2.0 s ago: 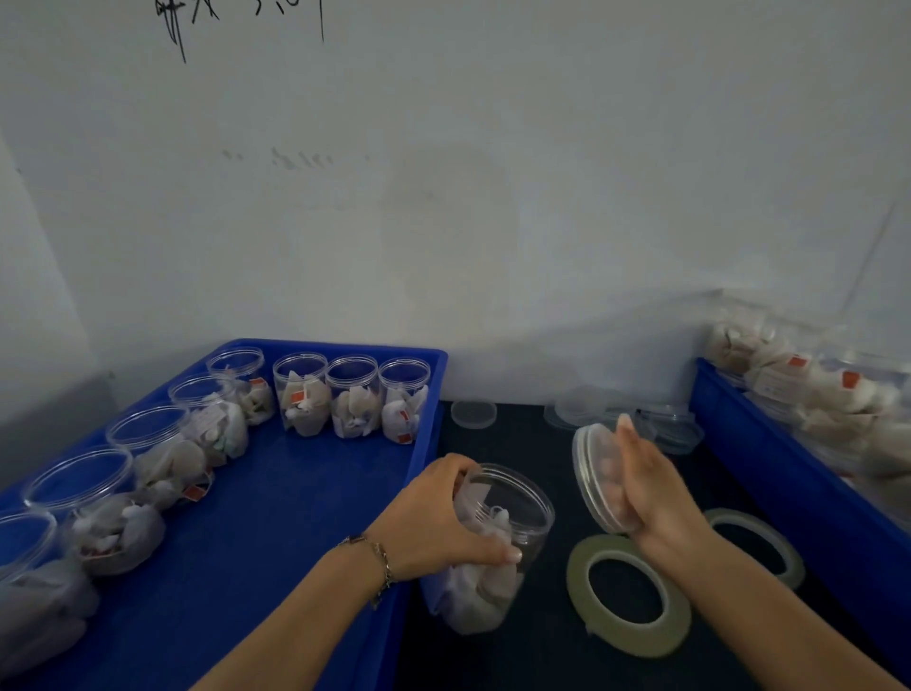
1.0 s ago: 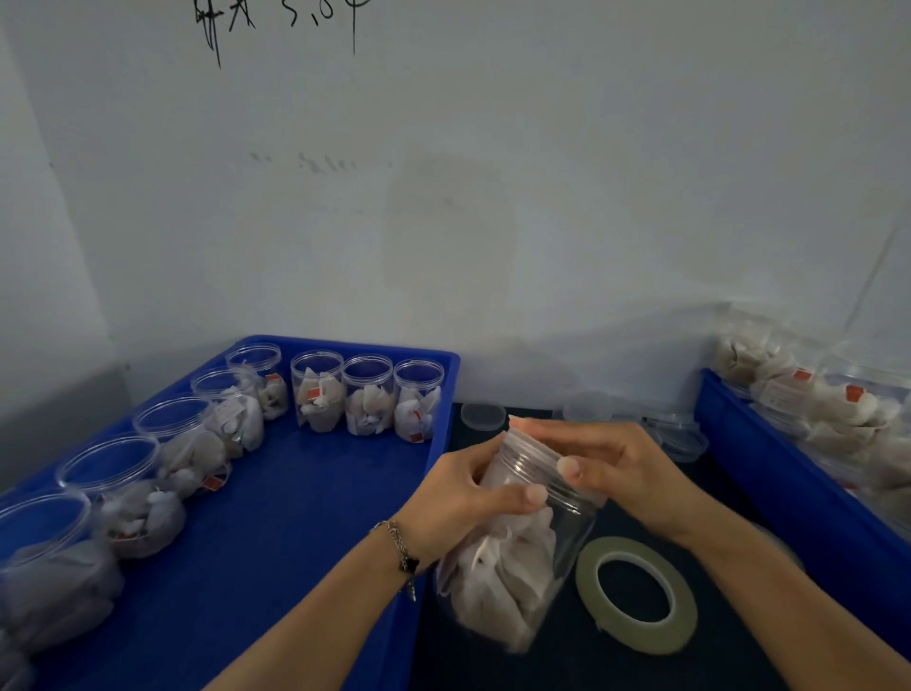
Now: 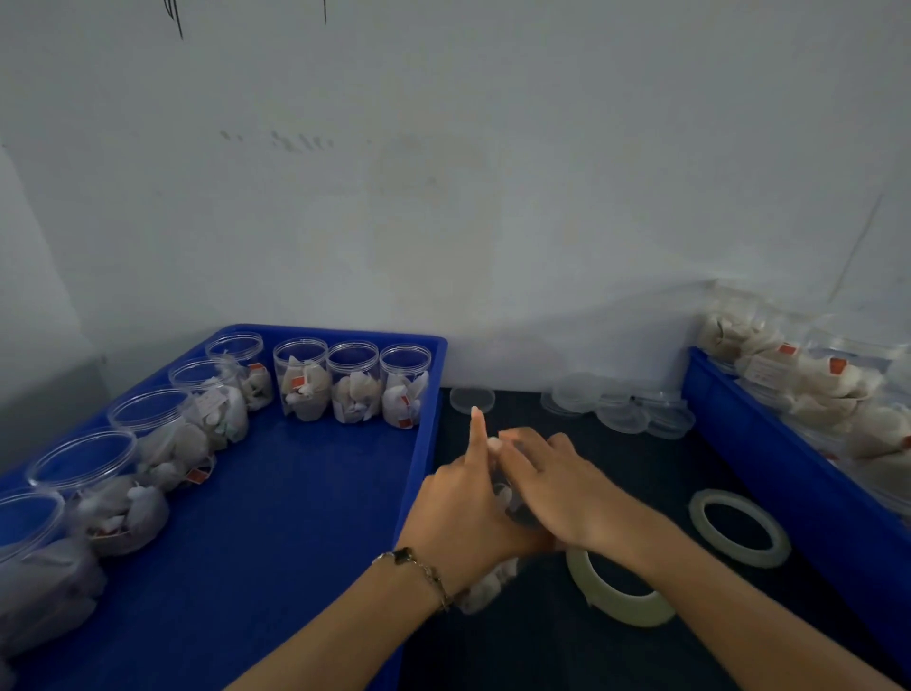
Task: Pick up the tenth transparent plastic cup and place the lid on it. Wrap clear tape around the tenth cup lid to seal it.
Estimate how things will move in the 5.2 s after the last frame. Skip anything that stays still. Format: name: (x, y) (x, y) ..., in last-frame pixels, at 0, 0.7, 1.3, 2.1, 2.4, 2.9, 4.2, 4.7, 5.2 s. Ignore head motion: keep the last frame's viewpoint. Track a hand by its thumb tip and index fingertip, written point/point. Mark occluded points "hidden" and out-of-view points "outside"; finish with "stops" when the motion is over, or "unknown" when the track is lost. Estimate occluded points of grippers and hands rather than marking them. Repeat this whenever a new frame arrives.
clear plastic cup of tea bags: (491, 558) (501, 540) (532, 558) (541, 568) stops
translucent round lid: (505, 470) (525, 464) (535, 513) (546, 512) stops
wide yellowish roll of clear tape: (622, 576) (622, 576) (624, 570) (622, 547) (624, 548) (629, 559) (646, 553) (661, 606) (649, 608)
left hand: (568, 542)/(489, 403) (569, 556)/(512, 404) (552, 570)/(503, 449) (601, 571)/(582, 536) (590, 553)/(572, 540) (576, 561)/(546, 559) (510, 555)/(485, 578) (509, 561)/(486, 599) (604, 609)/(605, 572)
right hand: (488, 452)/(475, 437) (491, 466)/(496, 420) (608, 623)/(596, 569) (556, 582)/(579, 563) (559, 576)/(597, 571) (575, 589)/(609, 558) (611, 562)/(605, 566) (617, 555)/(619, 580) (599, 578)/(606, 599)

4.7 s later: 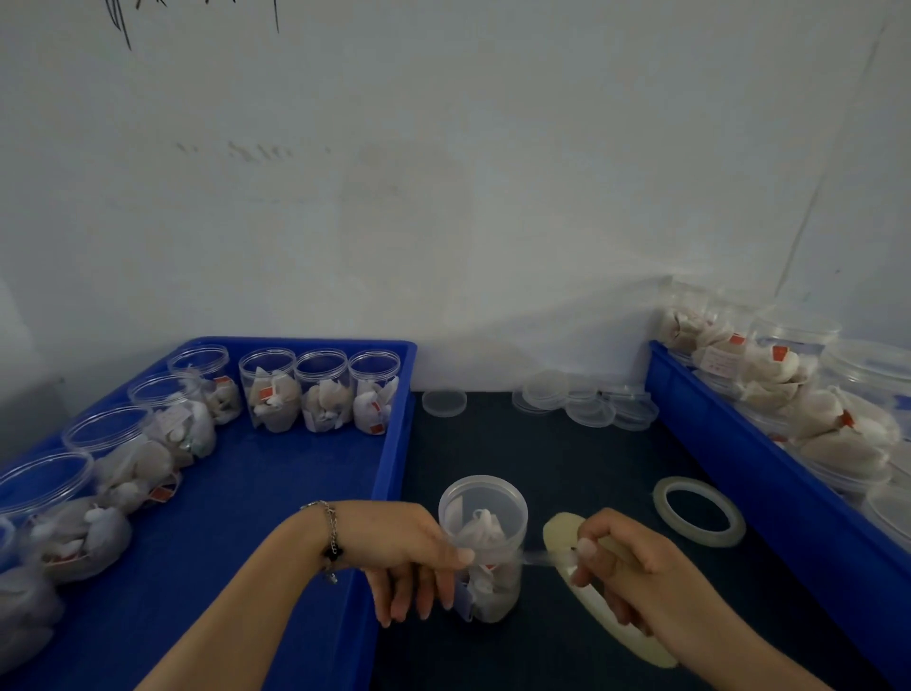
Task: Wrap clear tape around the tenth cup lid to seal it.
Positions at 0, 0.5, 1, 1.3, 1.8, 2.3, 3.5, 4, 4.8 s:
clear plastic cup of tea bags: (485, 558) (485, 558) (485, 558) (485, 558) (485, 558) (485, 558) (479, 548) (480, 539) (498, 503)
translucent round lid: (483, 511) (483, 511) (483, 511) (483, 511) (483, 511) (483, 511) (477, 503) (479, 492) (508, 422)
wide yellowish roll of clear tape: (605, 587) (593, 589) (573, 554) (561, 547) (557, 530) (555, 531) (538, 515) (538, 507) (584, 542)
left hand: (470, 556)/(448, 594) (559, 595)/(561, 560) (515, 576)/(502, 569) (488, 567)/(472, 564) (481, 547)/(450, 544) (481, 539)/(433, 538) (464, 552)/(484, 470) (460, 580)/(477, 461) (534, 503)/(492, 449)
right hand: (570, 543)/(574, 566) (553, 566)/(561, 586) (540, 571)/(549, 575) (528, 566)/(532, 561) (520, 544)/(524, 537) (513, 535)/(510, 502) (505, 534)/(496, 492) (504, 517)/(496, 483) (513, 502)/(520, 458)

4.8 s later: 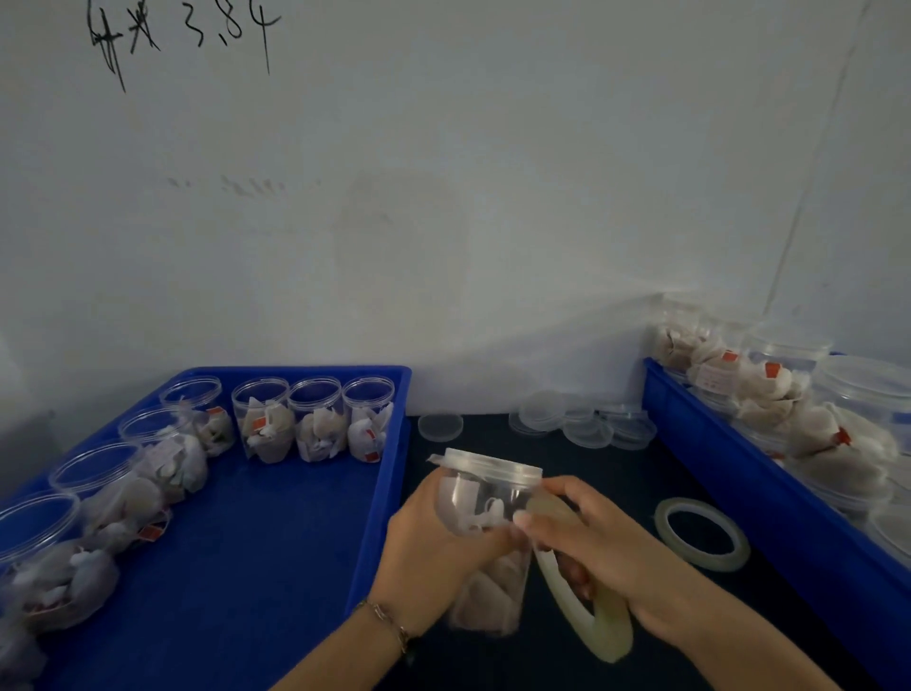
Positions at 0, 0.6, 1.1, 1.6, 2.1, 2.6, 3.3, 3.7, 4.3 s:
clear plastic cup of tea bags: (487, 549) (476, 530) (478, 527) (480, 523) (459, 536) (458, 517) (474, 534) (525, 556) (453, 501)
translucent round lid: (492, 466) (490, 446) (486, 439) (483, 432) (459, 455) (465, 438) (495, 430) (507, 458) (443, 425)
wide yellowish roll of clear tape: (579, 581) (595, 489) (540, 464) (576, 506) (613, 548) (564, 470) (560, 481) (604, 533) (521, 463)
left hand: (529, 537)/(486, 480) (490, 488)/(481, 503) unknown
right hand: (508, 538)/(515, 488) (579, 480)/(549, 456) (519, 473)/(512, 441) (533, 471)/(542, 383) (507, 488)/(506, 427) (562, 470)/(541, 415) (542, 449)/(503, 403) (572, 448)/(515, 425) (459, 486)/(485, 385)

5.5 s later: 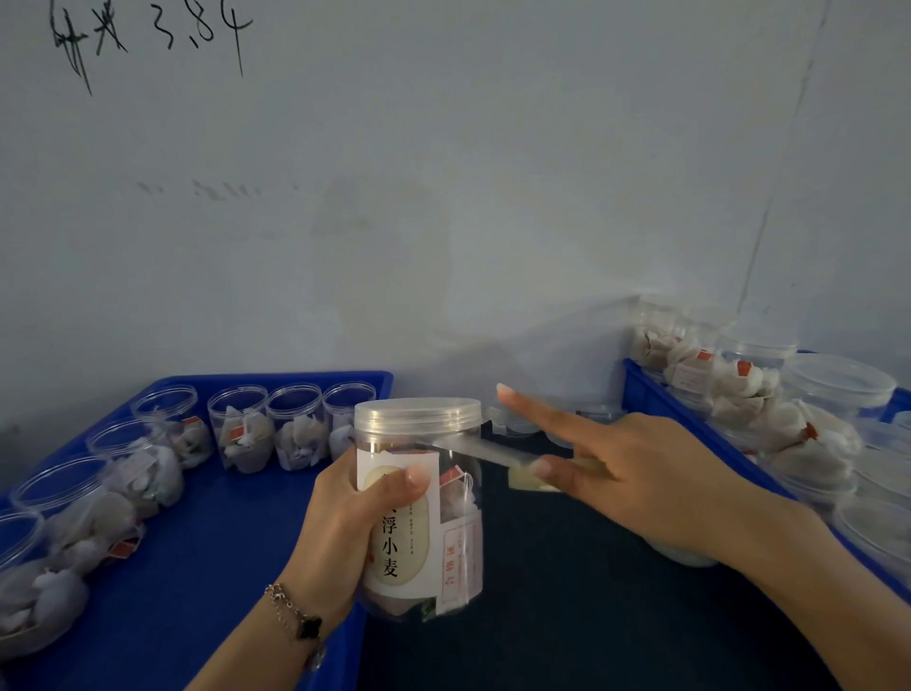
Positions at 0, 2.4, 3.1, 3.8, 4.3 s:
clear plastic cup of tea bags: (420, 516) (460, 583) (434, 603) (447, 621) (446, 624)
translucent round lid: (419, 416) (474, 475) (433, 512) (445, 563) (448, 567)
wide yellowish roll of clear tape: (555, 474) (578, 541) (532, 548) (506, 580) (507, 585)
left hand: (444, 510)/(429, 460) (456, 516)/(461, 463) (456, 548)/(446, 481) (466, 632)/(471, 502) (497, 624)/(473, 506)
right hand: (547, 473)/(516, 383) (527, 493)/(489, 474) (511, 579)/(501, 445) (499, 561)/(478, 536) (479, 590)/(474, 589)

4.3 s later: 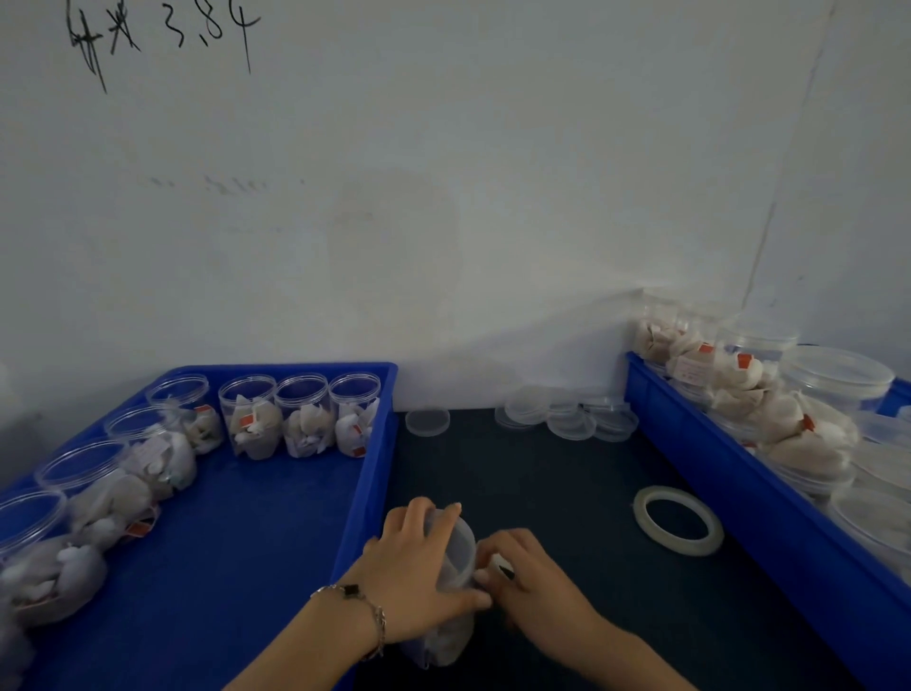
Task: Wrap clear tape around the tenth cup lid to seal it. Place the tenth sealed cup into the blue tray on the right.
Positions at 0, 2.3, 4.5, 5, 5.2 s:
clear plastic cup of tea bags: (443, 601) (509, 592) (901, 468) (880, 452) (890, 447)
translucent round lid: (446, 549) (489, 541) outside outside outside
wide yellowish roll of clear tape: (503, 567) (647, 471) (529, 551) stops
left hand: (491, 602)/(471, 492) (532, 576)/(523, 505) outside/(860, 416) (910, 476)/(835, 412) outside/(842, 413)
right hand: (475, 571)/(470, 570) (549, 445)/(560, 456) unknown

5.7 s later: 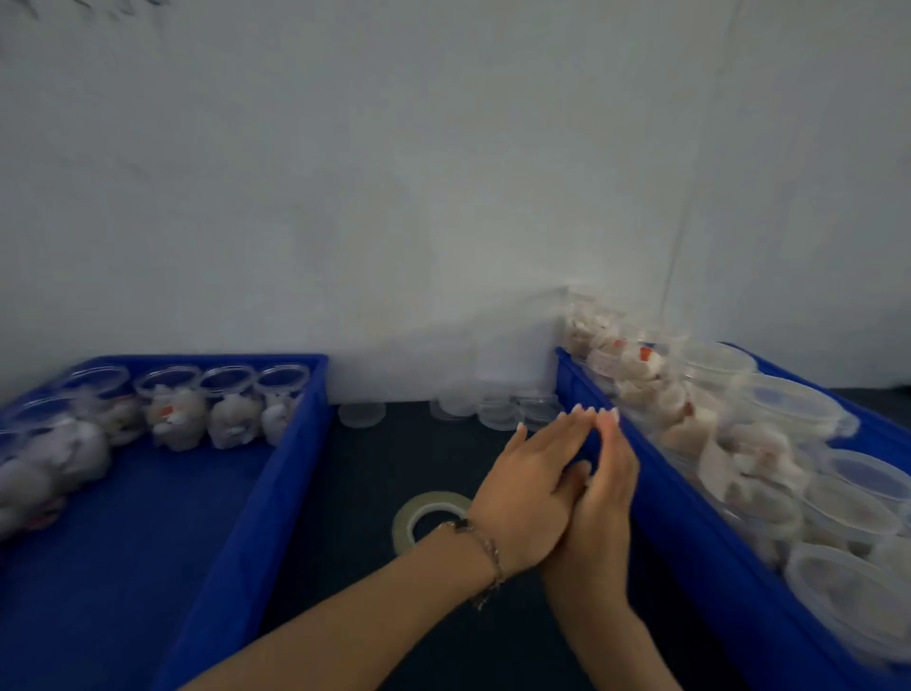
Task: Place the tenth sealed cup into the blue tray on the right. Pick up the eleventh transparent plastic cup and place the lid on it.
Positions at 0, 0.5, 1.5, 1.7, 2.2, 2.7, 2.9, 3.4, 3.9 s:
clear plastic cup of tea bags: outside outside outside (100, 411) (332, 524) (327, 535) (327, 527) (328, 523) (295, 520)
translucent round lid: (500, 415) (500, 415) (500, 415) (500, 415) (500, 415) (500, 415) (500, 415) (482, 409) (378, 462)
left hand: (582, 454)/(591, 396) (221, 415)/(250, 401) (41, 464)/(45, 476) (172, 386)/(179, 362) (377, 536)/(347, 470) (373, 555)/(335, 497) (372, 552)/(339, 497) (371, 550)/(345, 492) (367, 519)/(346, 453)
right hand: (545, 444)/(539, 414) (199, 449)/(221, 371) (27, 535)/(96, 439) (127, 432)/(172, 357) (316, 560)/(387, 460) (479, 476)/(468, 452) (498, 452)/(499, 448) (480, 434)/(481, 430) (377, 441)/(366, 447)

